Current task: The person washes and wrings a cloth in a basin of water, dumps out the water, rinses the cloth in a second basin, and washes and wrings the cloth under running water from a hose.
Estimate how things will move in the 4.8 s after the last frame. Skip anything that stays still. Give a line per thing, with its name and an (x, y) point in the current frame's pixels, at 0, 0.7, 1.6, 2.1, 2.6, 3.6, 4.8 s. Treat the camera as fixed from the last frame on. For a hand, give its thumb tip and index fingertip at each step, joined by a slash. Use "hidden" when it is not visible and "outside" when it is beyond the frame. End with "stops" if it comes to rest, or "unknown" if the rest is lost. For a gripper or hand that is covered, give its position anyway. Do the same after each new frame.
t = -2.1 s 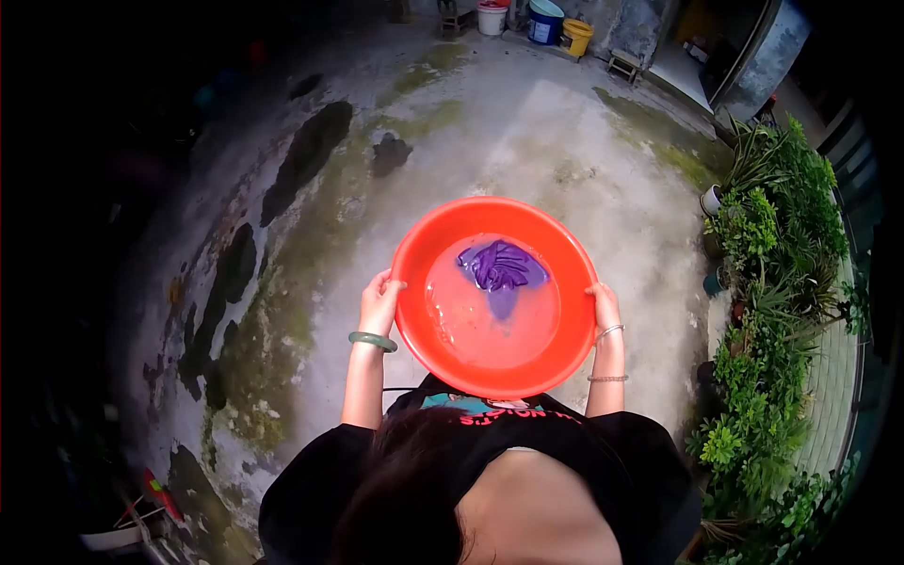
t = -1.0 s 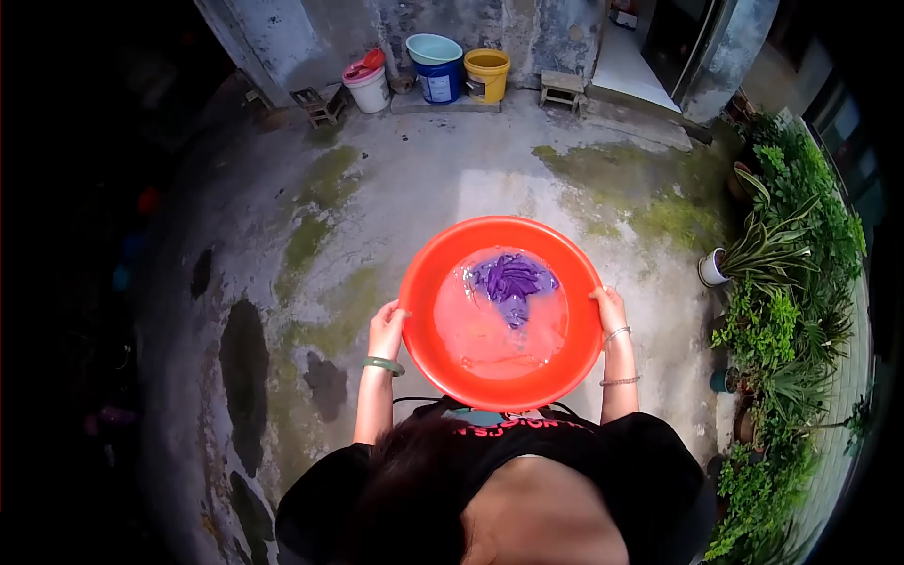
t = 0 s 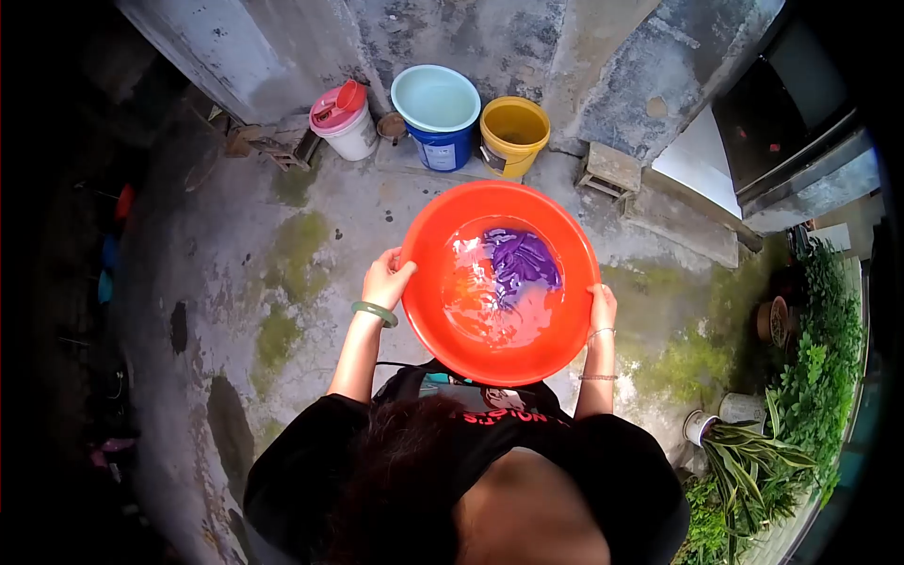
red-orange plastic basin: (500, 282) (495, 127) (520, 116) (521, 106) (518, 120) stops
purple cloth: (518, 263) (508, 109) (536, 106) (530, 93) (525, 103) (515, 100) (521, 108)
left hand: (410, 265)/(405, 252) (449, 99)/(436, 97) (483, 102)/(476, 97) (484, 96)/(482, 88) (506, 98)/(508, 103) (497, 89)/(494, 88) (505, 78)/(506, 79)
right hand: (591, 288)/(589, 290) (555, 137)/(558, 144) (562, 117)/(565, 127) (558, 102)/(565, 100) (516, 104)/(524, 106) (529, 118)/(534, 118) (524, 119)/(524, 121)

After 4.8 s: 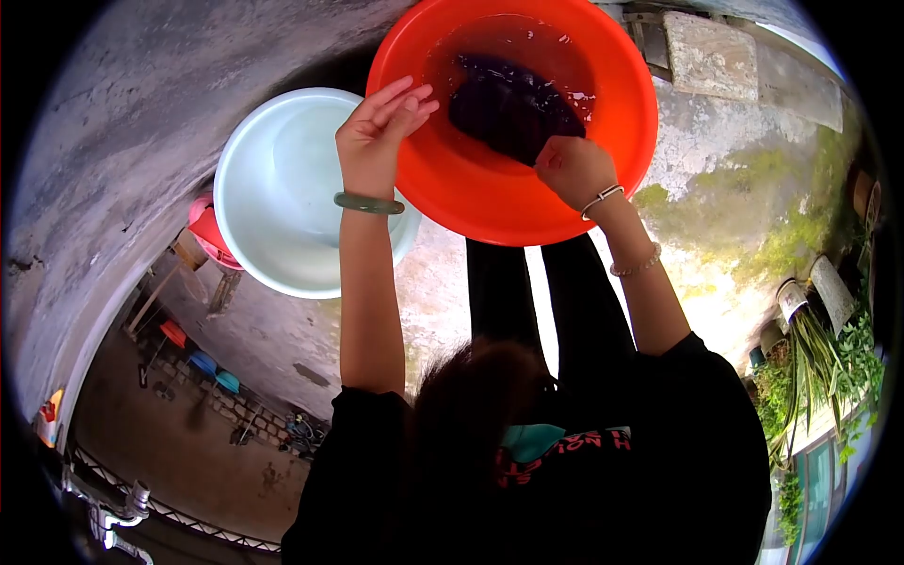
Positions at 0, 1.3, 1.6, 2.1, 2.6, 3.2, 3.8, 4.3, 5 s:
purple cloth: (511, 110) (505, 103) (502, 91) (493, 122) (479, 103) (505, 117) (481, 111) (503, 121) (496, 108)
left hand: (410, 101)/(408, 79) (422, 79)/(428, 72) (481, 102)/(466, 97) (471, 85)/(499, 97) (469, 104)/(453, 102) (468, 103)/(474, 112) (455, 87)/(487, 87) (472, 111)/(473, 116) (460, 87)/(495, 86)
right hand: (543, 165)/(546, 163) (535, 58)/(544, 43) (505, 106)/(530, 97) (510, 83)/(526, 92) (480, 99)/(497, 81) (524, 76)/(543, 81) (442, 137)/(463, 143) (516, 67)/(536, 60) (449, 151)/(476, 147)

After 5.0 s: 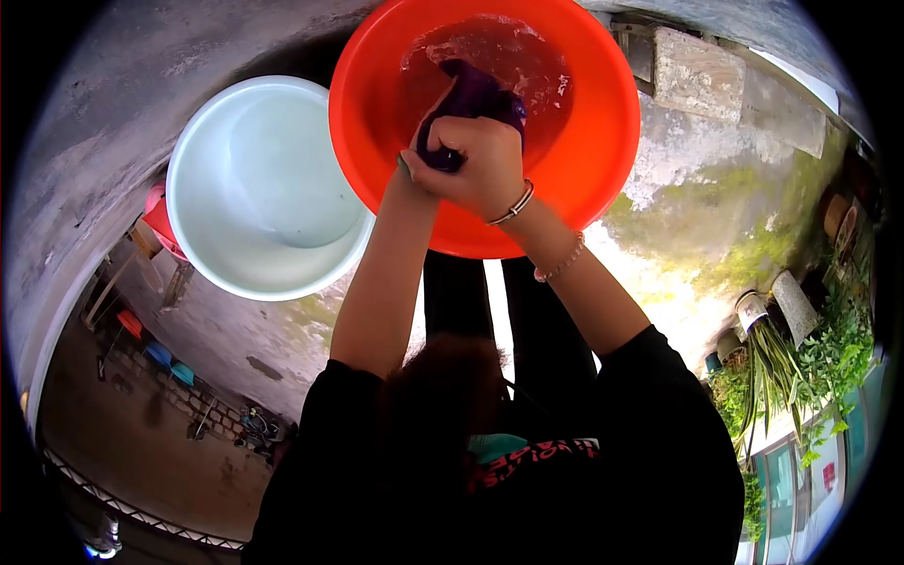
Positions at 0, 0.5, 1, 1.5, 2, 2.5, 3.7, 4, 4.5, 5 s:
purple cloth: (470, 112) (484, 118) (437, 115) (506, 149) (536, 155) (504, 198) (497, 177) (507, 188) (531, 188) (537, 180)
left hand: (434, 85)/(471, 88) (472, 114)/(469, 119) (405, 100)/(449, 94) (482, 94)/(501, 96) (501, 147)/(477, 106) (455, 150)/(503, 138) (492, 156)/(485, 164) (495, 142)/(488, 154) (413, 117)/(461, 108) (458, 144)/(452, 99)
right hand: (414, 157)/(445, 155) (498, 84)/(517, 74) (421, 119)/(439, 114) (506, 136)/(556, 92) (565, 122)/(551, 123) (462, 204)/(503, 229) (531, 160)/(520, 168) (553, 155)/(545, 173) (595, 160)/(588, 177) (602, 153)/(597, 169)

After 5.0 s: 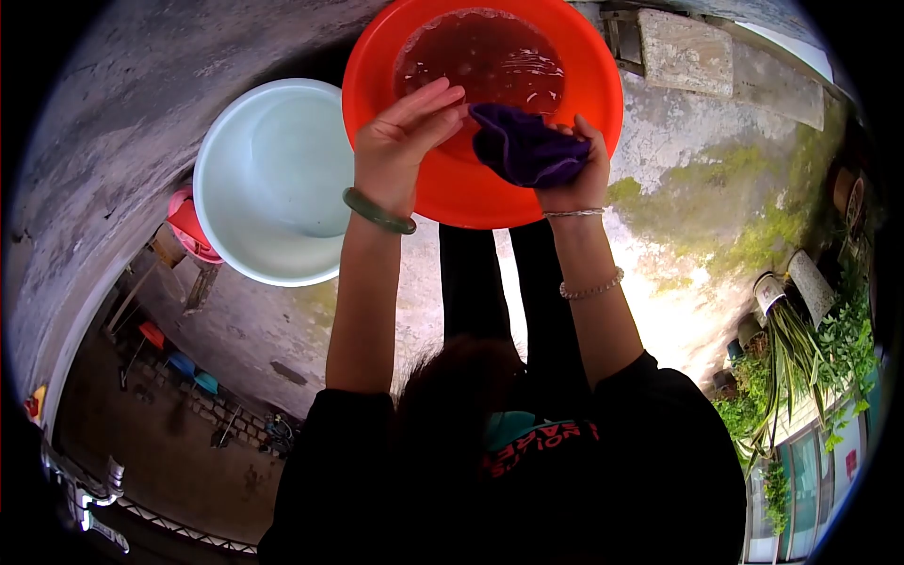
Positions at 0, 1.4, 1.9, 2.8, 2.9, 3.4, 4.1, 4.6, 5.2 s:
purple cloth: (527, 147) (550, 139) (542, 135) (561, 143) (568, 149) (575, 170) (508, 179) (505, 194) (513, 190)
left hand: (450, 114)/(443, 80) (289, 135)/(275, 105) (265, 205)/(220, 195) (262, 160)/(234, 122) (388, 99)/(385, 74) (460, 101)/(449, 68) (416, 99)/(475, 88) (417, 89)/(471, 87) (448, 87)/(452, 48)
right hand: (582, 118)/(579, 131) (600, 103)/(585, 139) (578, 105)/(568, 133) (596, 123)/(584, 144) (609, 132)/(594, 156) (624, 152)/(602, 175) (521, 170)/(532, 195) stops

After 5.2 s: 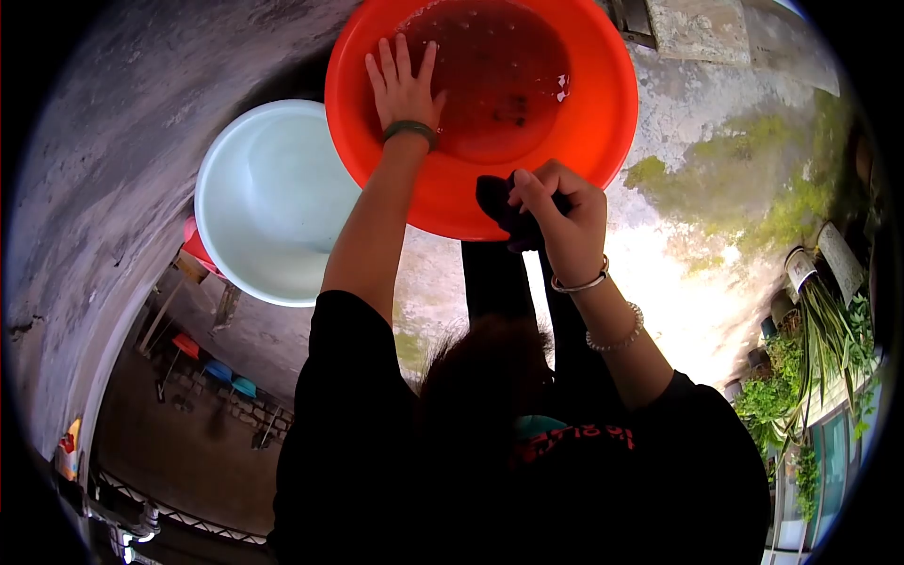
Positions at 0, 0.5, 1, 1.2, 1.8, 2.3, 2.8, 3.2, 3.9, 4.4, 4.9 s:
red-orange plastic basin: (482, 105) (482, 105) (482, 105) (472, 102) (506, 117) (466, 262) (312, 380) (275, 404) (237, 404) (206, 391) (182, 385)
purple cloth: (513, 208) (515, 201) (457, 230) (404, 247) (311, 457) (483, 491) (511, 472) (393, 483) (352, 454) (277, 437) (248, 422)
left hand: (439, 85)/(436, 43) (463, 93)/(460, 89) (431, 177)/(483, 172) (360, 217)/(405, 203) (300, 460)/(300, 445) (479, 502)/(476, 491) (504, 481)/(497, 472) (394, 489)/(389, 483) (352, 454)/(348, 452) (280, 441)/(276, 438) (249, 426)/(247, 421)
right hand: (521, 179)/(533, 206) (524, 163)/(536, 195) (442, 223)/(461, 238) (549, 183)/(627, 162) (563, 238)/(566, 223) (571, 389)/(570, 344) (339, 457)/(333, 442) (273, 449)/(271, 438) (225, 426)/(226, 422) (197, 408)/(198, 405) (178, 402)/(179, 399)

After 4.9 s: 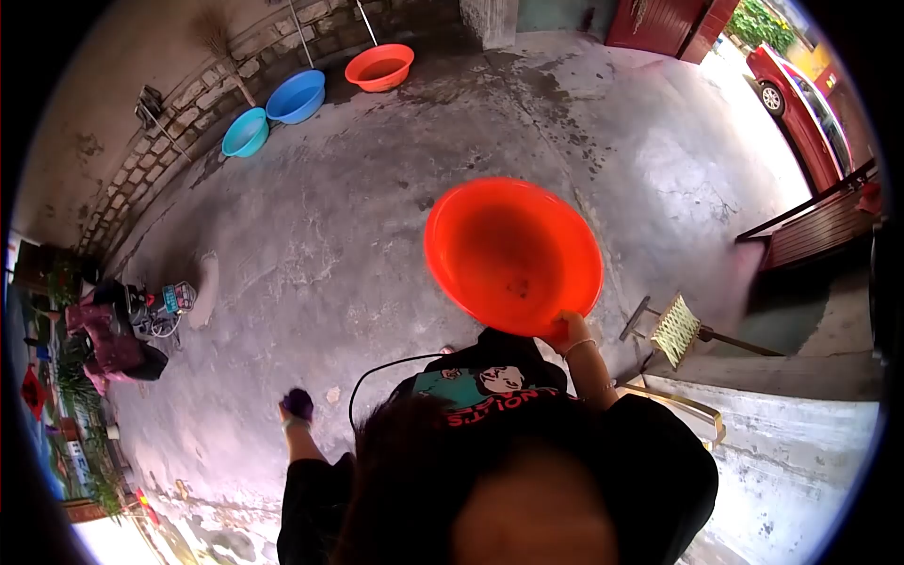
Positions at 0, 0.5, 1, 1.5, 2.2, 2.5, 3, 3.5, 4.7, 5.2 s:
red-orange plastic basin: (514, 258) (526, 127) (547, 69) (493, 20) (541, 22) (512, 31) (484, 21) (490, 30) (597, 451) outside
purple cloth: (297, 404) (325, 208) (340, 153) (359, 58) (392, 82) (360, 85) (336, 40) outside (607, 460) outside
left hand: (279, 397)/(290, 388) (308, 201)/(321, 198) (324, 145)/(332, 150) (349, 51)/(350, 60) (371, 80)/(381, 86) (345, 80)/(352, 89) (332, 31)/(331, 40) outside (742, 421)/(726, 438) outside
right hand: (555, 317)/(545, 305) (557, 145)/(553, 147) (560, 66)/(561, 71) (503, 3)/(503, 4) (527, 2)/(529, 4) (521, 8)/(522, 10) (499, 14)/(499, 18) (502, 30)/(503, 34) (546, 445)/(545, 443) outside

